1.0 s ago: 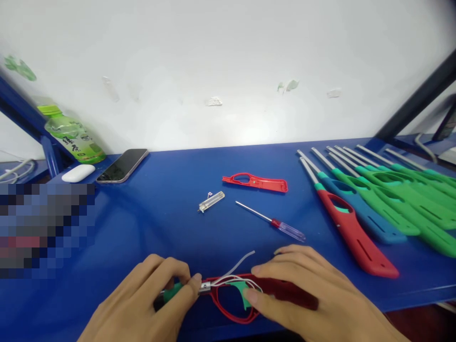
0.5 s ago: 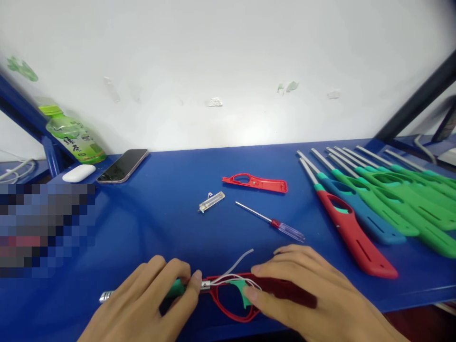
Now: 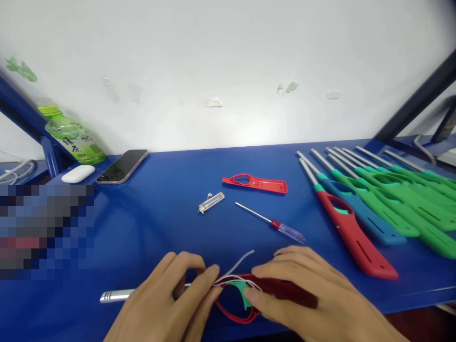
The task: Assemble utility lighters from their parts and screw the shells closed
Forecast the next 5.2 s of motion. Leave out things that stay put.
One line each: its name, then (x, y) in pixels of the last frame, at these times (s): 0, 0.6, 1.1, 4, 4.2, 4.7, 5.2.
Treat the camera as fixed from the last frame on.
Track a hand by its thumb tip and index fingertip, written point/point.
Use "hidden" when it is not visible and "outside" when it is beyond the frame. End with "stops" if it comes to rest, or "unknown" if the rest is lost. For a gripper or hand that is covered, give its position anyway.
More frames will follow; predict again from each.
small clear fuel tank: (211, 201) (211, 201) (211, 201) (206, 206) (203, 207) (323, 216) (298, 236)
left hand: (207, 285)/(220, 274) (210, 279)/(226, 279) (210, 276)/(220, 281) (177, 257)/(197, 245) (175, 193)/(185, 194) (215, 196)/(210, 185) (210, 188)/(209, 199)
right hand: (273, 319)/(244, 295) (275, 327)/(245, 300) (275, 332)/(247, 298) (210, 206)/(205, 200) (213, 204)/(207, 200) (314, 214)/(302, 216) (287, 236)/(278, 233)

